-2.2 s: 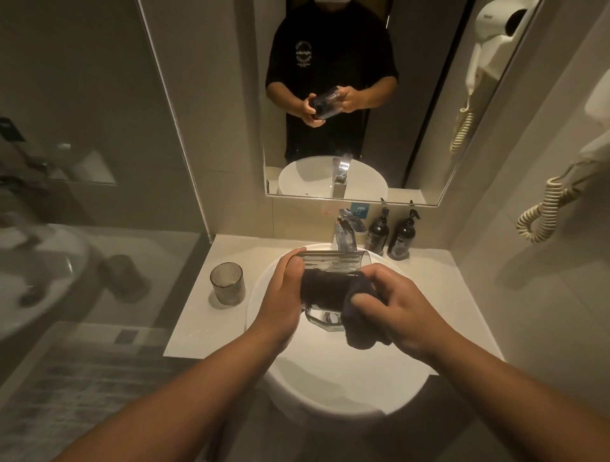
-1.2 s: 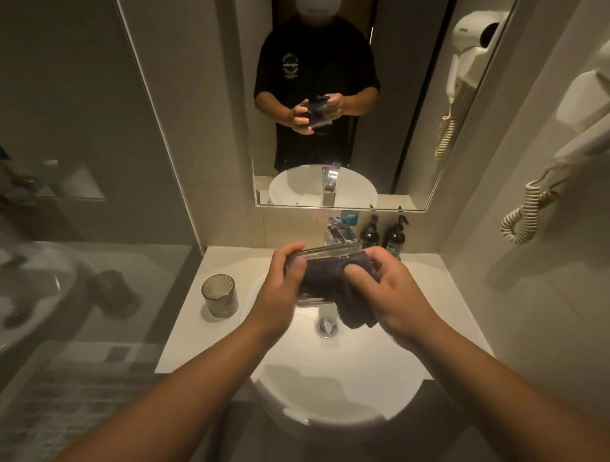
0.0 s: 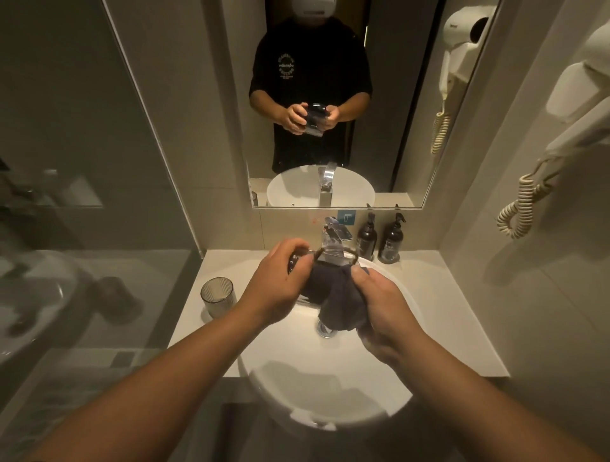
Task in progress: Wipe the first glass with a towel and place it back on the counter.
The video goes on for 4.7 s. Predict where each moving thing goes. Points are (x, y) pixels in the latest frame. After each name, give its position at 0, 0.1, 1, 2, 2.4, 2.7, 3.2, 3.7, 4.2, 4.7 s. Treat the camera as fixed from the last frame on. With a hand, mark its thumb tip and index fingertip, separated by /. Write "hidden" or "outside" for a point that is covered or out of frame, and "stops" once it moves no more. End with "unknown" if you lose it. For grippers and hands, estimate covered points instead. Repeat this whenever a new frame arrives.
smoky glass mug with handle: (321, 277) (318, 277) (316, 278) (316, 269) (307, 275) (307, 276) (321, 265) (324, 268) (333, 265) (329, 266)
dark purple towel: (341, 295) (341, 297) (345, 293) (338, 267) (329, 263) (324, 258) (354, 255) (351, 253) (365, 248) (366, 252)
left hand: (308, 256)/(310, 252) (302, 265)/(306, 252) (304, 269)/(303, 254) (303, 266)/(331, 270) (295, 239)/(332, 250) (301, 245)/(331, 249) (291, 244)/(316, 253) (295, 234)/(334, 243) (312, 225)/(325, 234) (296, 223)/(350, 238)
right hand: (347, 269)/(334, 272) (347, 266)/(333, 271) (346, 252)/(332, 265) (315, 310)/(323, 262) (302, 311)/(309, 258) (312, 284)/(319, 238) (354, 261)/(363, 220) (348, 268)/(353, 222) (362, 261)/(374, 215) (369, 256)/(367, 210)

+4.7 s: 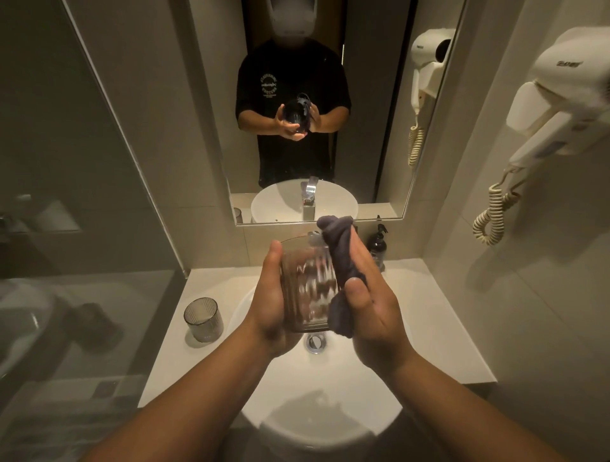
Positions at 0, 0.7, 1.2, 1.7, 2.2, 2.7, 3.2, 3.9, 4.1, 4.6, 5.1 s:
smoky glass mug with handle: (309, 284) (298, 290) (305, 284) (303, 274) (283, 254) (286, 254) (287, 253) (277, 355) (267, 368) (217, 389) (194, 311)
dark purple towel: (342, 269) (309, 266) (327, 263) (325, 261) (363, 290) (328, 288) (320, 278) (323, 414) (322, 417) (342, 424) (342, 424)
left hand: (274, 242)/(329, 255) (281, 241)/(320, 244) (272, 242)/(325, 255) (284, 236)/(319, 250) (247, 226)/(277, 232) (248, 226)/(287, 237) (251, 229)/(292, 238) (291, 387)/(261, 321) (281, 404)/(253, 336) (223, 428)/(204, 356) (177, 328)/(172, 293)
right hand: (344, 274)/(341, 227) (309, 289)/(314, 246) (338, 275)/(332, 232) (335, 283)/(325, 249) (369, 293)/(358, 266) (325, 310)/(309, 289) (316, 298)/(304, 275) (319, 435)/(315, 403) (305, 432)/(316, 413) (242, 384)/(234, 343) (216, 306)/(216, 311)

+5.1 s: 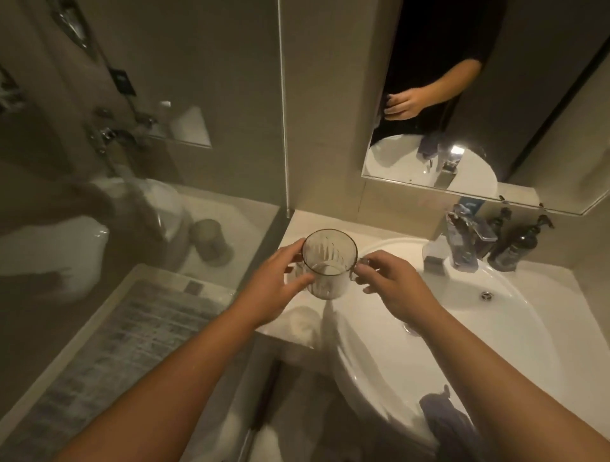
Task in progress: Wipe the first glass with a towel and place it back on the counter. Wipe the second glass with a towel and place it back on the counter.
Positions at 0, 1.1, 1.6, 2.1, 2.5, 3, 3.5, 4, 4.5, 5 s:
smoky glass mug with handle: (329, 263) (324, 213) stops
ribbed glass tumbler: (311, 266) (311, 266) (311, 266) (310, 264) (330, 256) (402, 332) (426, 348) (446, 348) (475, 347) (481, 378)
dark purple towel: (450, 422) (450, 422) (450, 422) (450, 422) (450, 422) (450, 422) (437, 423) (561, 333) (529, 341) (502, 325)
left hand: (312, 276)/(310, 238) (299, 225)/(293, 220) (288, 287)/(283, 279) (309, 282)/(299, 257) (333, 275)/(313, 240) (419, 361)/(393, 302) (443, 380)/(415, 315) (469, 385)/(438, 312) (499, 388)/(483, 306) (517, 395)/(492, 325)
right hand: (356, 266)/(356, 271) (350, 213)/(356, 210) (337, 285)/(338, 276) (324, 270)/(331, 267) (347, 268)/(343, 251) (455, 424)/(453, 388) outside/(441, 412) outside (550, 325)/(562, 331) (526, 308)/(530, 304)

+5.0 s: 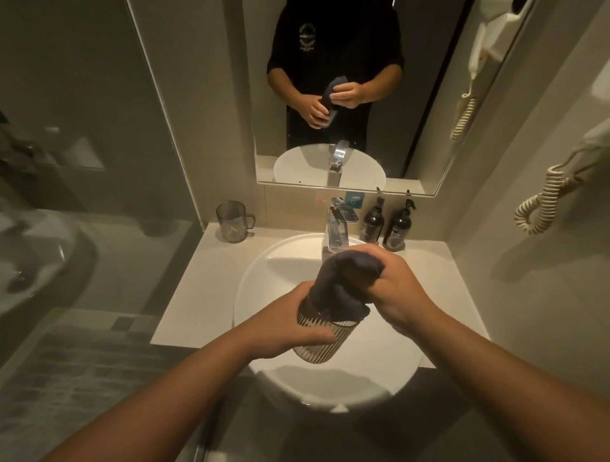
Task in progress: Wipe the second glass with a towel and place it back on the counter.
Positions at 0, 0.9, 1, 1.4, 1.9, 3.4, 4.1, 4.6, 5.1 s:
ribbed glass tumbler: (324, 330) (323, 293) (323, 294) (323, 284) (329, 265) (351, 231) (359, 227) stops
dark purple towel: (341, 284) (343, 317) (348, 319) (352, 313) (349, 298) (380, 253) (388, 251) (384, 255) (377, 263)
left hand: (341, 334)/(336, 286) (337, 323)/(335, 264) (335, 316)/(336, 263) (302, 250)/(325, 264) (305, 231)/(324, 234) (332, 210)/(344, 196) (345, 199)/(354, 194) (343, 190)/(360, 197) (340, 188)/(356, 197)
right hand: (343, 264)/(336, 259) (336, 321)/(324, 304) (338, 324)/(332, 315) (339, 330)/(338, 305) (335, 291)/(341, 289) (352, 239)/(350, 221) (359, 242)/(363, 220) (354, 247)/(356, 235) (348, 257)/(352, 241)

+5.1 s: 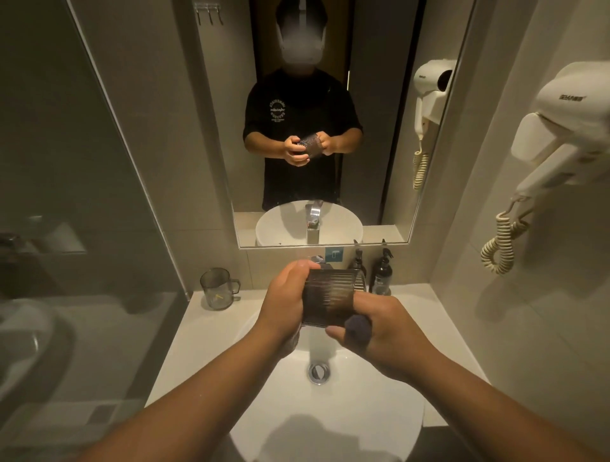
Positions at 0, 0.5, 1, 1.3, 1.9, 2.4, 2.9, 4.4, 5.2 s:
ribbed glass tumbler: (331, 297) (330, 304) (332, 300) (333, 295) (334, 300) (337, 302) (340, 337) (317, 299) (318, 291)
dark purple towel: (356, 328) (356, 335) (364, 310) (363, 318) (359, 328) (371, 315) (369, 317) (334, 262) (338, 251)
left hand: (311, 261)/(327, 266) (313, 263)/(337, 282) (313, 278)/(327, 268) (312, 261)/(328, 266) (318, 262)/(332, 271) (327, 284)/(330, 270) (352, 348)/(354, 293) (298, 260)/(331, 266) (290, 247)/(340, 267)
right hand: (325, 329)/(327, 311) (329, 337)/(329, 319) (334, 313)/(330, 298) (331, 322)/(328, 302) (329, 330)/(327, 310) (347, 287)/(335, 282) (349, 306)/(347, 307) (329, 298)/(337, 260) (341, 277)/(339, 241)

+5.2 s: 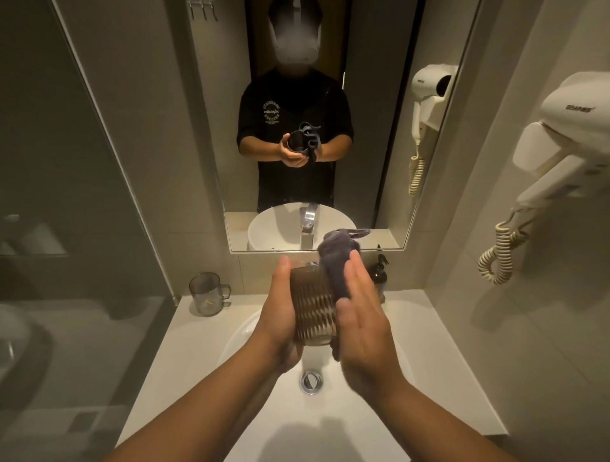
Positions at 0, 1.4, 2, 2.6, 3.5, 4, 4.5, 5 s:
ribbed glass tumbler: (315, 305) (318, 295) (317, 290) (312, 288) (312, 288) (310, 293) (297, 282) (292, 278)
dark purple towel: (337, 264) (337, 256) (338, 254) (332, 251) (338, 269) (322, 254) (365, 282) (315, 296)
left hand: (285, 257)/(338, 279) (299, 249)/(329, 263) (322, 253)/(313, 246) (308, 251)/(307, 238) (278, 245)/(325, 266) (289, 246)/(318, 255) (263, 248)/(300, 265) (265, 253)/(307, 274)
right hand: (340, 293)/(339, 253) (341, 289)/(345, 246) (340, 284)/(348, 243) (328, 287)/(338, 246) (347, 265)/(340, 234) (324, 285)/(328, 243) (380, 276)/(370, 256) (320, 336)/(305, 308)

